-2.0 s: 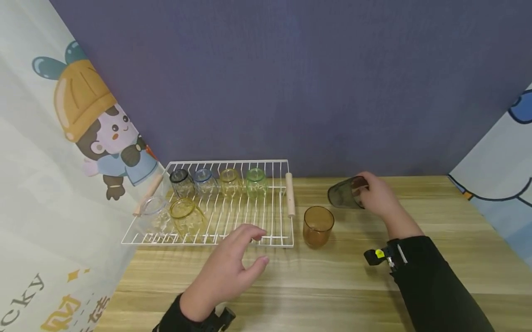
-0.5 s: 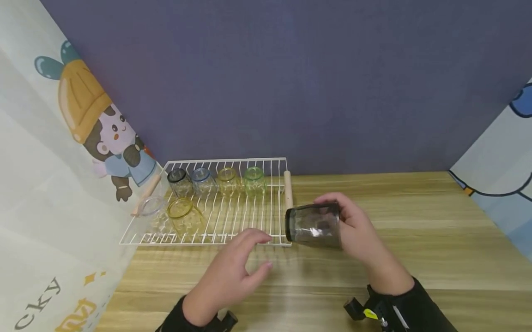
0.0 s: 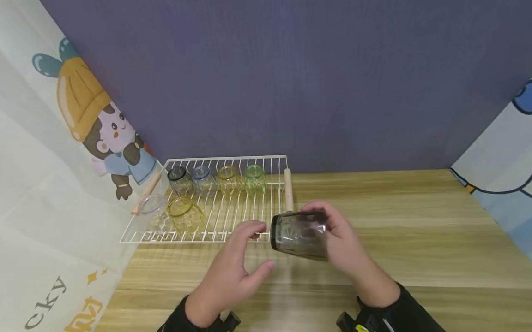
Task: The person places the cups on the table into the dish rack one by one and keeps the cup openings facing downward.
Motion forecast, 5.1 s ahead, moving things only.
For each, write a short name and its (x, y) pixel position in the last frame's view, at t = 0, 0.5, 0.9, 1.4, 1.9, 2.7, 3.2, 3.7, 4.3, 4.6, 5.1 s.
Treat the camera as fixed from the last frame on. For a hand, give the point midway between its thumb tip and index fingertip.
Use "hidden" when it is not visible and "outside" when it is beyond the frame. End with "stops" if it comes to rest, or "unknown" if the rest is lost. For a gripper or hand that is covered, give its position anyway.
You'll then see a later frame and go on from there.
large smoky gray glass cup: (299, 234) (290, 245) (283, 252) (279, 257) (276, 256) (261, 249) (240, 225) (230, 204) (233, 210) (233, 215) (229, 216)
left hand: (272, 246) (274, 246) (276, 252) (281, 260) (280, 259) (259, 248) (239, 225) (229, 202) (233, 205) (234, 210) (233, 215)
right hand: (311, 221) (301, 231) (289, 233) (291, 231) (292, 239) (289, 236) (286, 245) (283, 249) stops

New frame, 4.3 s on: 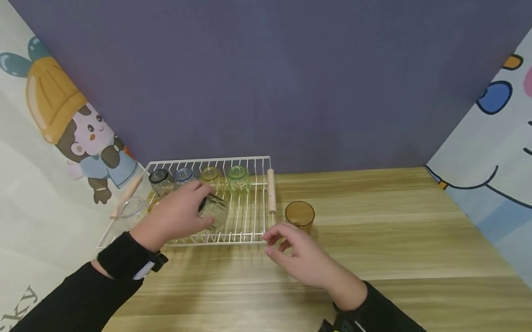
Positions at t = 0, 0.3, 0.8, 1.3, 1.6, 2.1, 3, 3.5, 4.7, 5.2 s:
large smoky gray glass cup: (214, 211) (214, 216) (211, 218) (210, 218) (211, 218) (200, 212) stops
left hand: (216, 207) (217, 212) (216, 216) (215, 213) (214, 213) (214, 196) (220, 222) (232, 234) (231, 238) (235, 240)
right hand: (266, 248) (265, 249) (266, 249) (268, 246) (272, 240) (279, 232) (294, 217) (301, 210) (295, 200) (293, 203)

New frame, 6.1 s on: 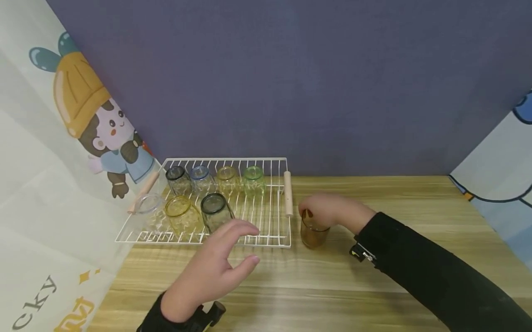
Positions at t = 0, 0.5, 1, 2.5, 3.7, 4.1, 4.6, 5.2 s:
amber brown glass cup: (314, 228) (313, 229) (315, 227) (304, 232) (283, 247) (276, 248) stops
left hand: (260, 248) (260, 247) (260, 247) (260, 248) (270, 246) stops
right hand: (312, 220) (308, 223) (314, 215) (314, 216) (298, 232) (293, 233) (289, 234) (287, 233)

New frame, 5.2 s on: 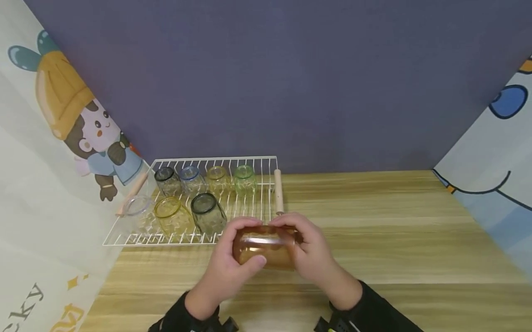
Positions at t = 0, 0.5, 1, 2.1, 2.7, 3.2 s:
amber brown glass cup: (265, 246) (243, 228) (241, 208) (246, 212) stops
left hand: (263, 243) (243, 224) (243, 206) (253, 207) stops
right hand: (278, 231) (280, 223) (285, 236) stops

